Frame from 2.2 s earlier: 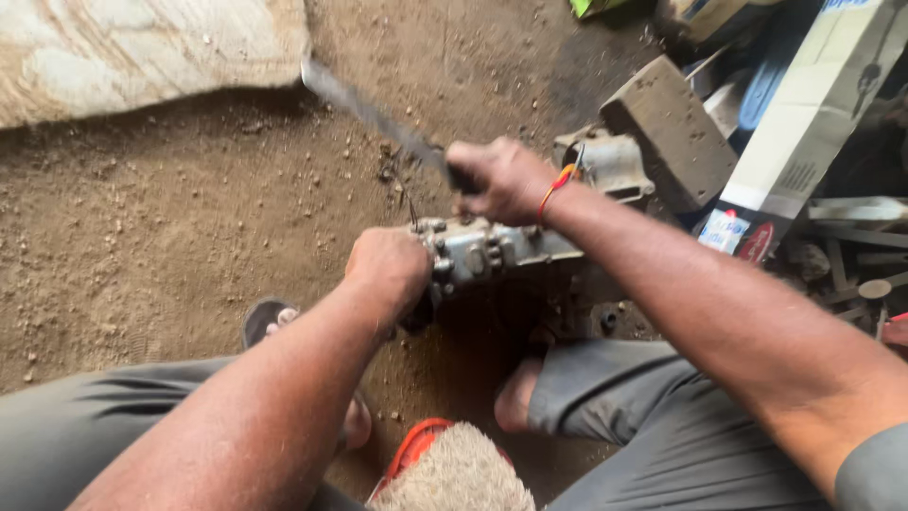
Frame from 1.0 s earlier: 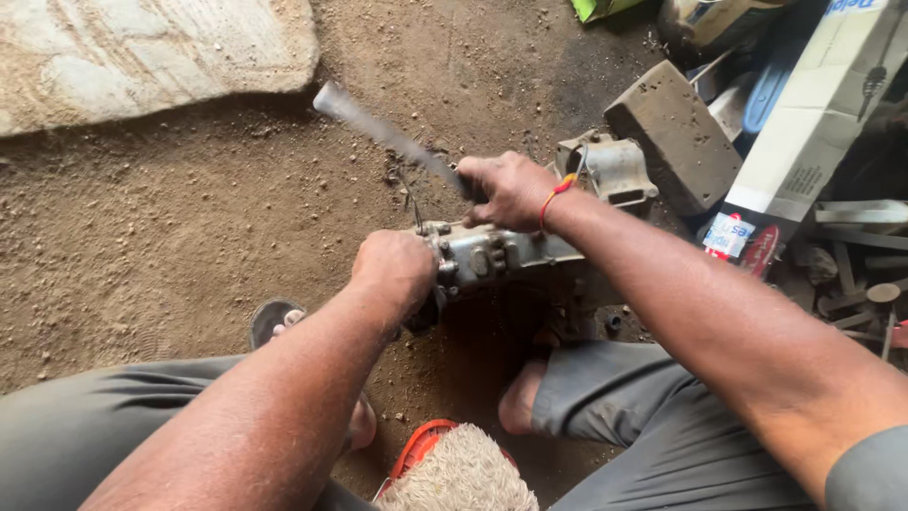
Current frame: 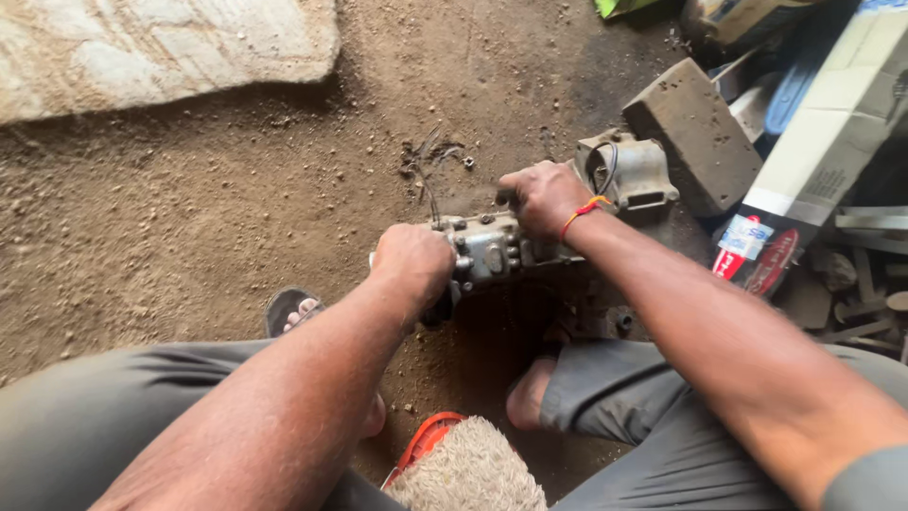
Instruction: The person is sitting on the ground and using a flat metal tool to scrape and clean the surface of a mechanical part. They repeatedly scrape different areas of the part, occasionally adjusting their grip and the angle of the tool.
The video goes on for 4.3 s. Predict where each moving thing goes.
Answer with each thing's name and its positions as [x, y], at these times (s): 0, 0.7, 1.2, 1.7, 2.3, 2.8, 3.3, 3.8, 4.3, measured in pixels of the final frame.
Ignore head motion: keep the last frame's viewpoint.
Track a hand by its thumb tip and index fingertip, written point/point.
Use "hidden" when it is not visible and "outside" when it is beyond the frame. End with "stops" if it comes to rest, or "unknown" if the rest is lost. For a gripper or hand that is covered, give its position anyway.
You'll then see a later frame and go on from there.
long flat metal scraper blade: [505, 194] [521, 126] [490, 203] [514, 171] [517, 178] [518, 217] [544, 163] [548, 142] [567, 207]
grey metal gearbox housing: [548, 250] [555, 247] [554, 242] [563, 236] [565, 243] [571, 236] [561, 249] stops
left hand: [431, 268]/[426, 271] [440, 267]/[436, 270] [447, 260]/[445, 266] [445, 254]/[443, 258] [449, 256]/[446, 261] [447, 271]/[438, 269] [441, 263]/[437, 264] stops
right hand: [509, 206]/[500, 200] [486, 210]/[498, 194] [482, 219]/[478, 208] [474, 222]/[471, 211] [489, 227]/[491, 217] [499, 229]/[495, 221] [494, 241]/[487, 231] [504, 228]/[499, 216] [532, 223]/[526, 214]

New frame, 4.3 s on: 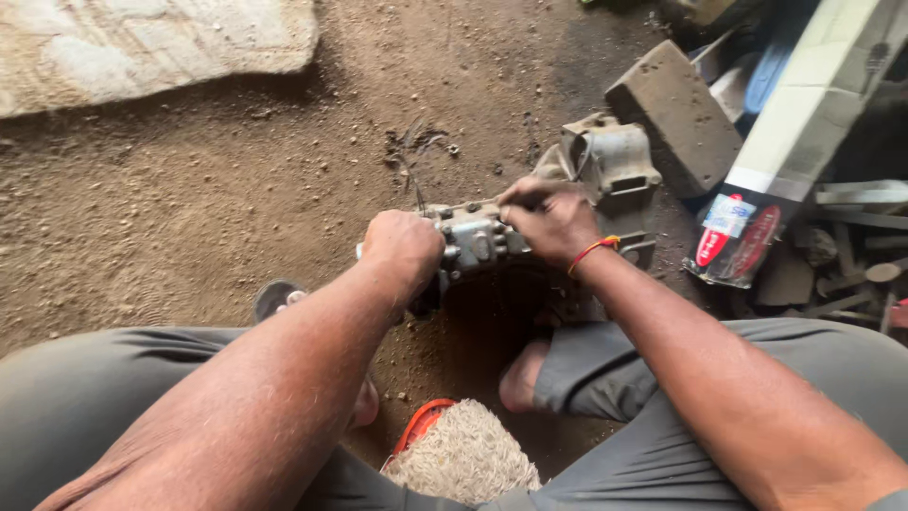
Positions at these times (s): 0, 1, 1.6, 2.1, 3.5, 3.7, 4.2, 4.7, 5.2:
long flat metal scraper blade: [542, 193] [532, 313] [506, 359] [481, 354] [626, 188] [664, 195] [561, 220] [639, 188] [597, 187]
left hand: [419, 258]/[417, 260] [421, 246]/[418, 248] [415, 248]/[408, 248] [419, 242]/[416, 244] [417, 248]/[412, 248] [416, 249]/[412, 248] [416, 240]/[411, 242] [410, 260]/[405, 240] [405, 261]/[400, 245]
right hand: [509, 210]/[503, 202] [499, 251]/[497, 233] [483, 271]/[477, 256] [471, 280]/[463, 261] [535, 199]/[518, 205] [561, 196]/[550, 199] [521, 216]/[518, 217] [551, 197]/[533, 201] [511, 201]/[512, 205]

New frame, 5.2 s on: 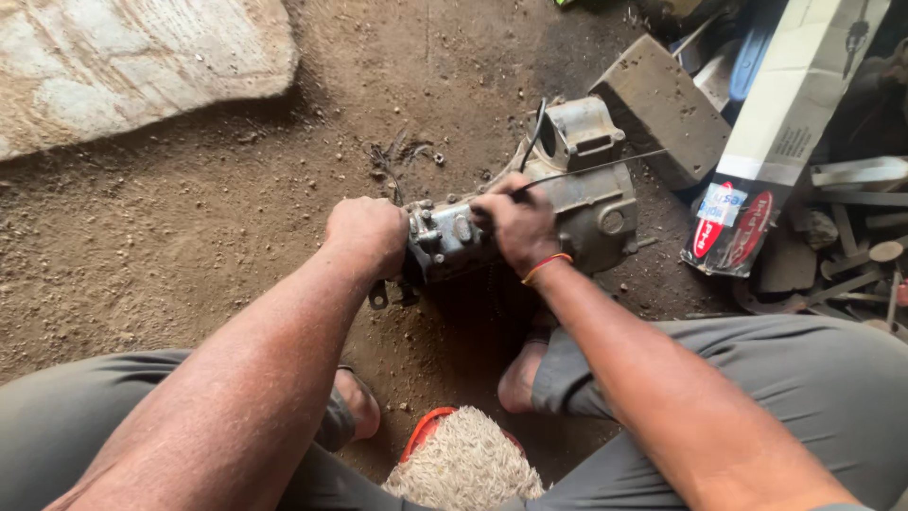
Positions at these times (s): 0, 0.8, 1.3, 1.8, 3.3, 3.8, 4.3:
long flat metal scraper blade: [570, 173] [599, 174] [596, 166] [496, 248] [458, 344] [526, 324] [531, 317]
right hand: [487, 196]/[488, 200] [517, 169]/[503, 172] [526, 167]/[504, 169] [489, 243]/[485, 225] [466, 260]/[469, 246] [486, 248]/[489, 236] [488, 243]/[488, 229]

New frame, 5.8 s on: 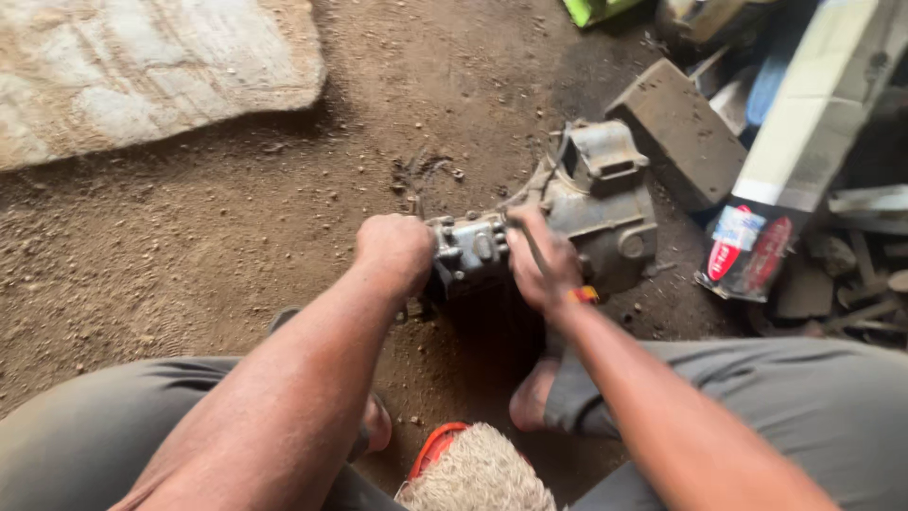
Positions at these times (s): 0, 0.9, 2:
long flat metal scraper blade: [545, 277] hidden [615, 249]
right hand: [516, 235]/[519, 214] [511, 286]/[510, 275] [532, 237]/[519, 227]

